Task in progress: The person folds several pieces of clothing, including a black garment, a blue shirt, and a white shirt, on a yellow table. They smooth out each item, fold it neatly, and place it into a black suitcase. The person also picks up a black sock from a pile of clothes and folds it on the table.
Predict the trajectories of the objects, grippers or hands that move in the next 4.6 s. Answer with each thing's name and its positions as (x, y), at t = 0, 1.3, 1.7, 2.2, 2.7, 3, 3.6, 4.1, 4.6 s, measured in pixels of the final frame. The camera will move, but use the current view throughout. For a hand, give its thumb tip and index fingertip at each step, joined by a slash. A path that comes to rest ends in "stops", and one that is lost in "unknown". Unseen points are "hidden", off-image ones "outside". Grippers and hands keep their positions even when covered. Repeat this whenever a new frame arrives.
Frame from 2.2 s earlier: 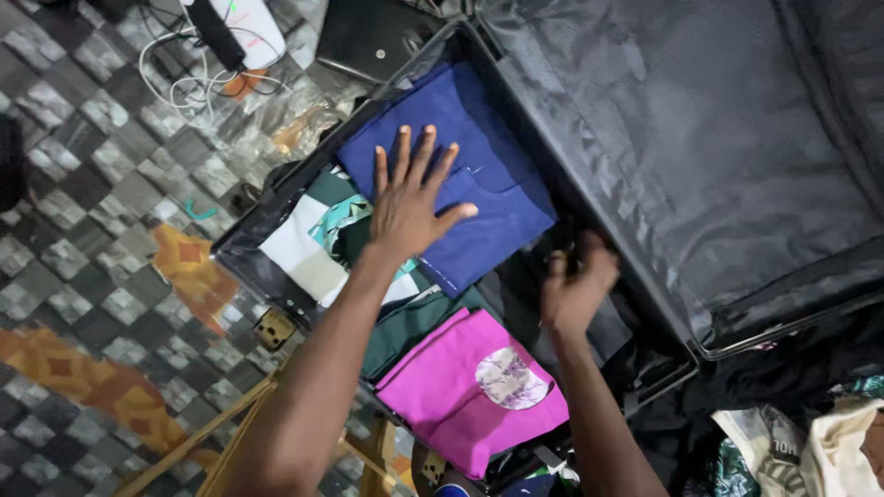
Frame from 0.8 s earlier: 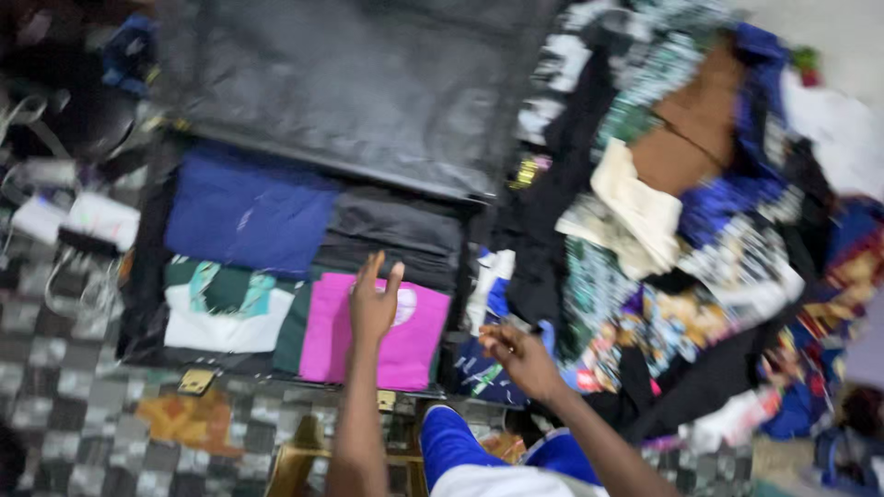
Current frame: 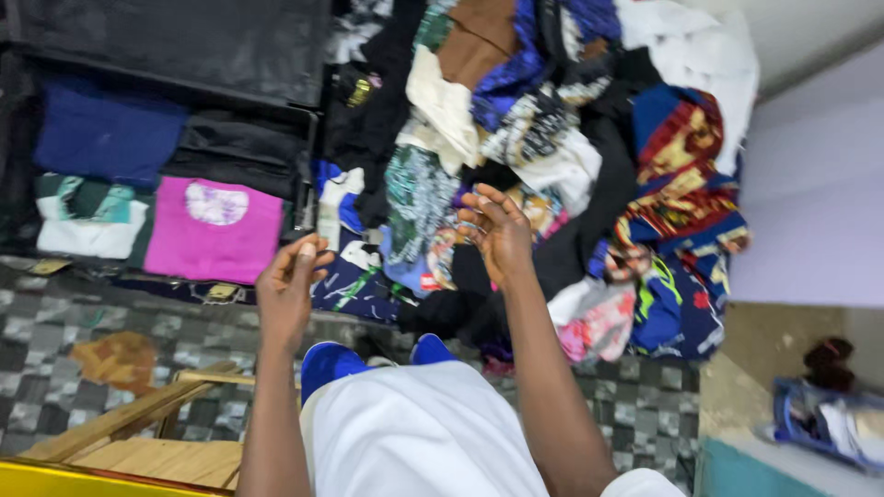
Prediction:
white trousers: (564, 168) (564, 168) (522, 159) (420, 376) outside outside outside outside outside
left hand: (309, 247)/(319, 236) (489, 155)/(498, 159) (488, 198)/(493, 196) (395, 410)/(400, 379) outside outside outside outside outside
right hand: (487, 200)/(482, 189) (584, 190)/(597, 170) (568, 162)/(565, 161) (519, 388)/(479, 360) outside outside outside outside outside

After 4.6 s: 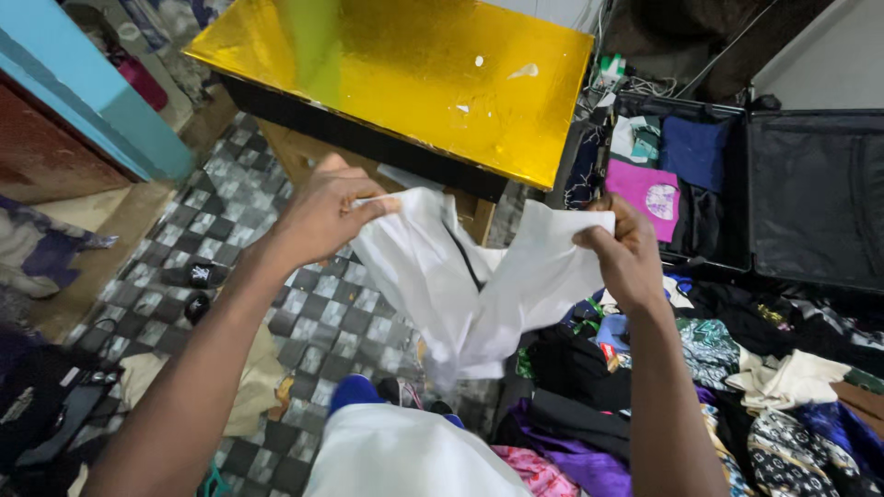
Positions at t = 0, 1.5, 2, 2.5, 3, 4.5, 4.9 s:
white trousers: (467, 290) (297, 201) (293, 207) (323, 209) (385, 178) (494, 16) (409, 63)
left hand: (393, 209)/(384, 200) (287, 162)/(296, 154) (283, 154)/(297, 151) (326, 163)/(340, 145) (300, 161)/(288, 125) outside (238, 21)/(224, 5)
right hand: (581, 233)/(582, 223) (329, 152)/(334, 144) (330, 143)/(334, 115) (354, 169)/(364, 160) (476, 145)/(488, 137) outside (409, 77)/(418, 59)

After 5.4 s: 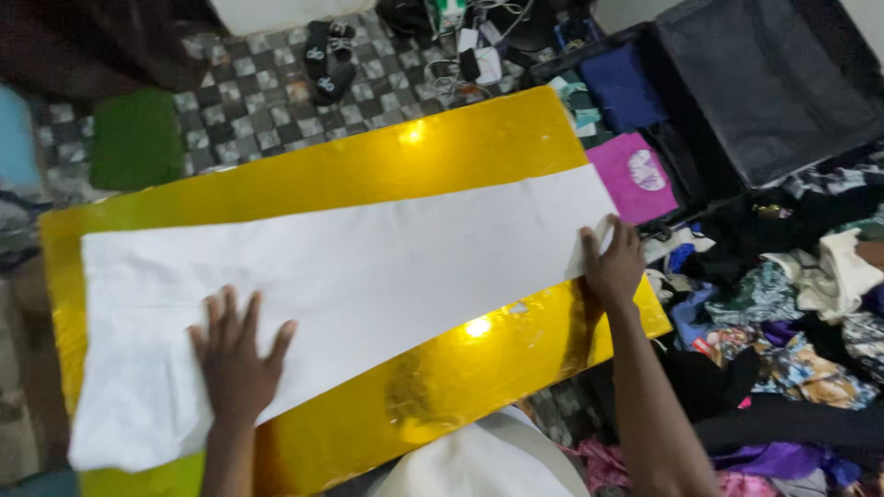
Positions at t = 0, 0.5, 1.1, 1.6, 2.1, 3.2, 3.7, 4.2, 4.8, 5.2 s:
white trousers: (345, 297) (370, 292) (369, 286) (371, 283) (371, 283) (371, 283) (371, 283) (369, 262) (323, 284) (372, 295)
left hand: (293, 324)/(258, 293) (493, 292)/(487, 276) (285, 292)/(299, 276) (299, 318)/(270, 289) (305, 272)/(246, 237) (233, 239)/(211, 213) (225, 268)/(198, 245) (210, 334)/(193, 328) (209, 392)/(205, 382) (176, 400)/(168, 401)
right hand: (587, 232)/(617, 216) (659, 226)/(660, 223) (542, 231)/(541, 212) (584, 217)/(614, 190) (518, 221)/(529, 200) (500, 216)/(519, 196) (539, 203)/(573, 180) (403, 248)/(398, 216) (491, 148)/(472, 135) (682, 195)/(663, 184)

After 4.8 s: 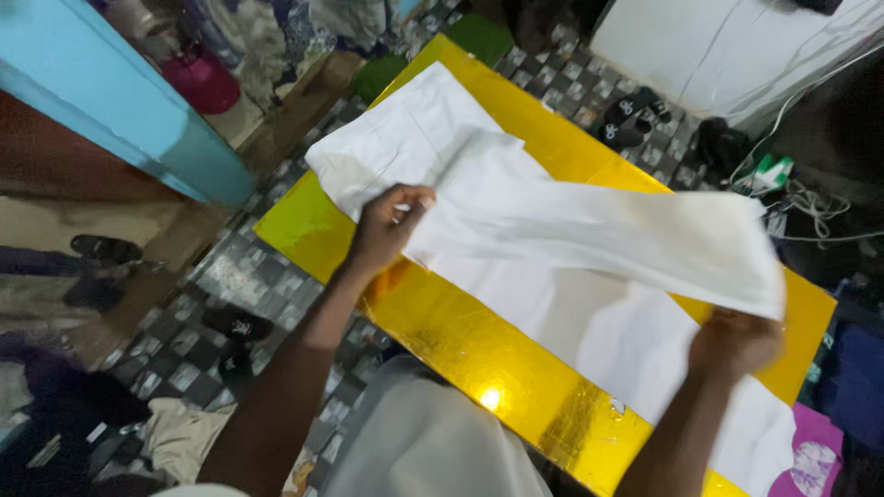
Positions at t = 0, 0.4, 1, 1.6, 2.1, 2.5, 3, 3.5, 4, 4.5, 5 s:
white trousers: (539, 235) (538, 277) (508, 270) (582, 299) (599, 313) (561, 288) (550, 283) (544, 287) (577, 320) (571, 292) (541, 285)
left hand: (426, 206)/(428, 199) (397, 187)/(392, 182) (509, 270)/(507, 254) (618, 387)/(628, 327) (645, 461)/(668, 408) (644, 448)/(649, 431) (653, 455)/(651, 432) (676, 481)/(687, 416) (629, 343)/(647, 364) (529, 241)/(537, 232) (477, 203)/(486, 174)
right hand: (757, 301)/(752, 277) outside/(835, 494) outside/(768, 495) outside outside outside outside outside (763, 459)/(792, 450) (599, 387)/(602, 365) (593, 348)/(602, 336)

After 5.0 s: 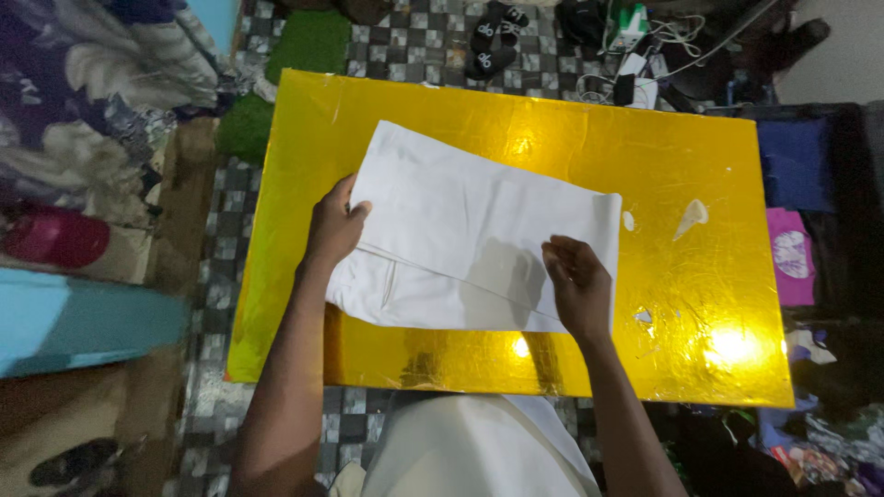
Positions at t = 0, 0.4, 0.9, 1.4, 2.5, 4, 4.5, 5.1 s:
white trousers: (472, 235) (471, 227) (460, 223) (460, 223) (556, 255) (493, 241) (503, 249) (633, 328)
left hand: (369, 202)/(358, 169) (355, 203)/(362, 172) (411, 204)/(398, 165) (411, 272)/(395, 223) (518, 216)/(535, 202) (449, 232)/(443, 208) (461, 243)/(430, 209) (572, 321)/(530, 292)
right hand: (551, 257)/(553, 240) (560, 218)/(590, 193) (549, 217)/(576, 190) (544, 265)/(575, 239) (675, 283)/(654, 254) (492, 270)/(523, 228) (542, 321)/(579, 300) (699, 366)/(693, 359)

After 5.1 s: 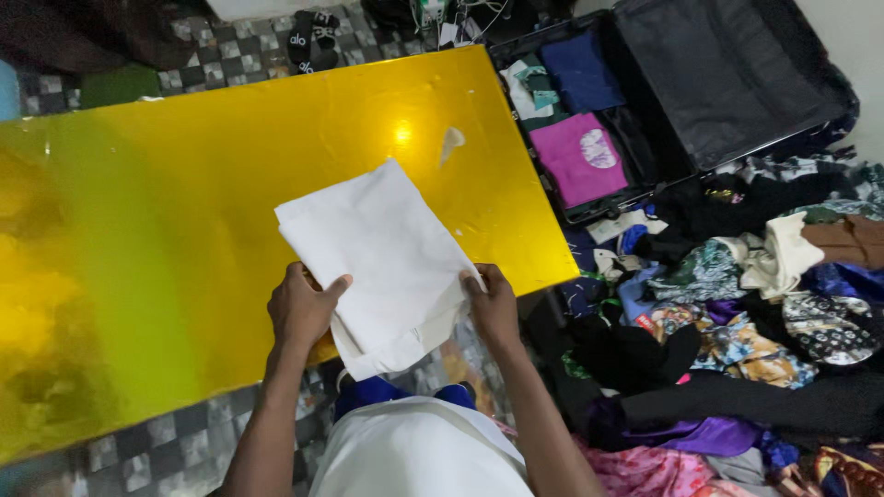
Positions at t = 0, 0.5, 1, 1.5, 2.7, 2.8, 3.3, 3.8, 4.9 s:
white trousers: (380, 265) (485, 240) (540, 222) (571, 184) (656, 139) (651, 125) (588, 84) (540, 39) (534, 47)
left hand: (348, 280)/(309, 270) (460, 273)/(417, 253) (496, 245)/(456, 244) (467, 168)/(516, 155) (621, 84)/(628, 97) (617, 72)/(627, 87) (554, 38)/(565, 55) (511, 14)/(505, 32) (556, 32)/(556, 1)
right hand: (466, 276)/(470, 273) (541, 288)/(532, 277) (606, 230)/(589, 216) (639, 177)/(615, 168) (724, 147)/(697, 145) (716, 136)/(689, 137) (633, 94)/(617, 100) (580, 63)/(574, 75) (583, 75)/(583, 80)

